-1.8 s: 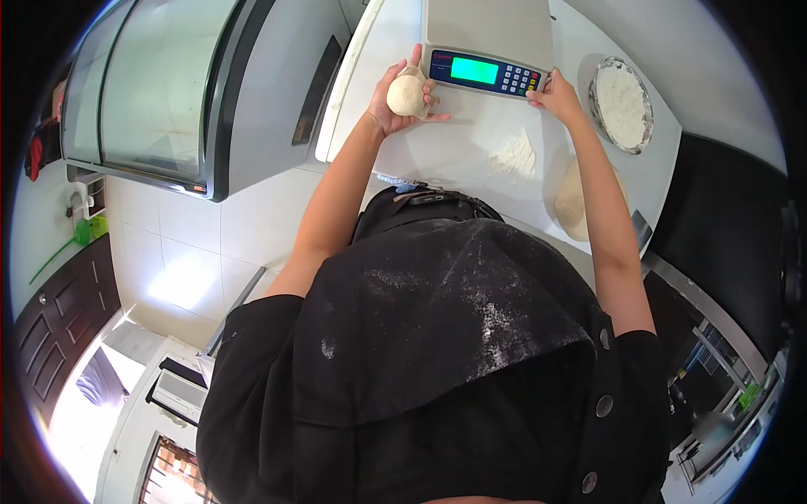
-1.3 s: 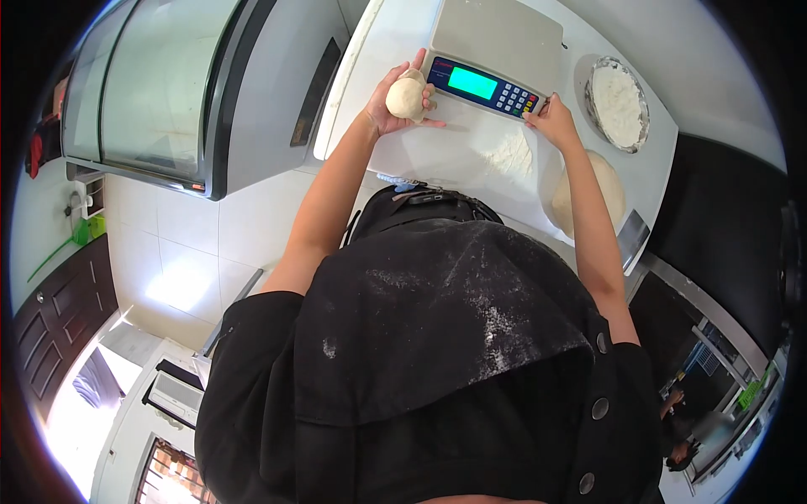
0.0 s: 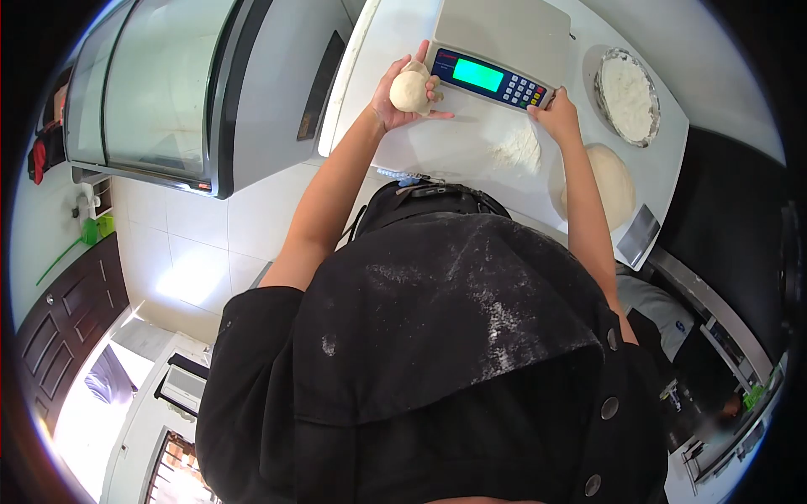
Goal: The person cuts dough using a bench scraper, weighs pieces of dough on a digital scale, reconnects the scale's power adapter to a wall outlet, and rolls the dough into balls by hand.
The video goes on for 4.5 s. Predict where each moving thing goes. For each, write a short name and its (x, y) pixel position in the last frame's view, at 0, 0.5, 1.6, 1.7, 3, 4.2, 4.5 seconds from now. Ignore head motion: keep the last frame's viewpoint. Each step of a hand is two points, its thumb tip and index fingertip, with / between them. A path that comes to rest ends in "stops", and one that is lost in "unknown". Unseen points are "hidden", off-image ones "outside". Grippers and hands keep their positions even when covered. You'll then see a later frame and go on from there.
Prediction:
right hand: (532, 109)/(548, 98) (529, 108)/(545, 97) (535, 108)/(546, 98) (534, 108)/(545, 97) (531, 109)/(540, 84) stops

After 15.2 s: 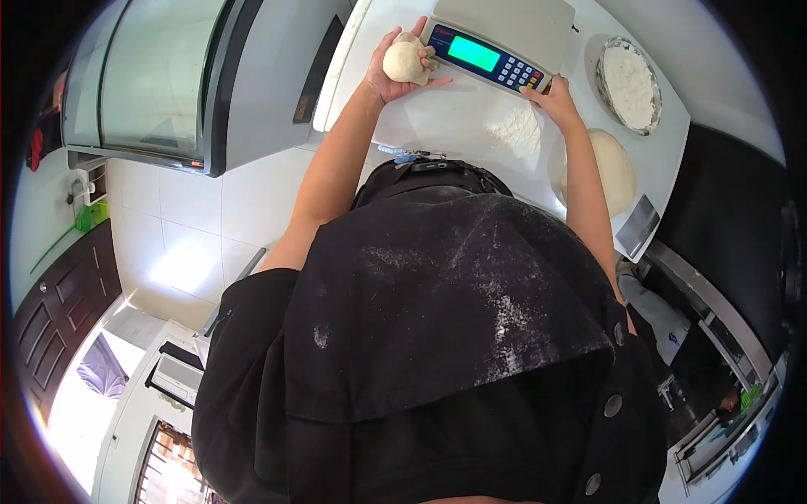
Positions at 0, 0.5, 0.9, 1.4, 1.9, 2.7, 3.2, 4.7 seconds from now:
right hand: (521, 91)/(535, 75) (524, 93)/(538, 75) (525, 84)/(535, 78) (533, 78)/(541, 78) (533, 70)/(539, 76) (529, 67)/(539, 77) (533, 74)/(539, 79) (524, 91)/(535, 76)

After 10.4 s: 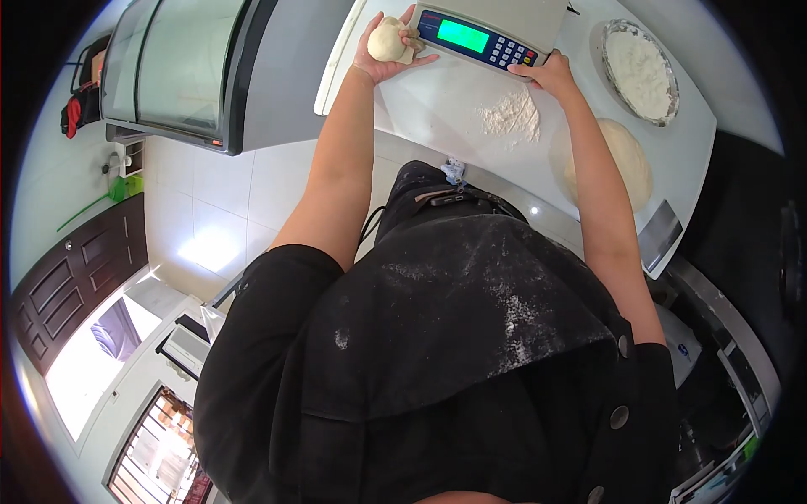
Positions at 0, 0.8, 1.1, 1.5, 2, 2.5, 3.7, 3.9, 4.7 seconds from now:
small dough ball: (386, 43) (387, 42) (387, 42) (386, 41) (387, 41) (394, 60) (202, 170) (194, 159) outside
right hand: (510, 69)/(537, 61) (520, 73)/(534, 62) (521, 73)/(532, 61) (521, 75)/(533, 62) (521, 73)/(534, 61) (523, 73)/(548, 62) (183, 135)/(190, 119) (193, 101)/(200, 92) outside

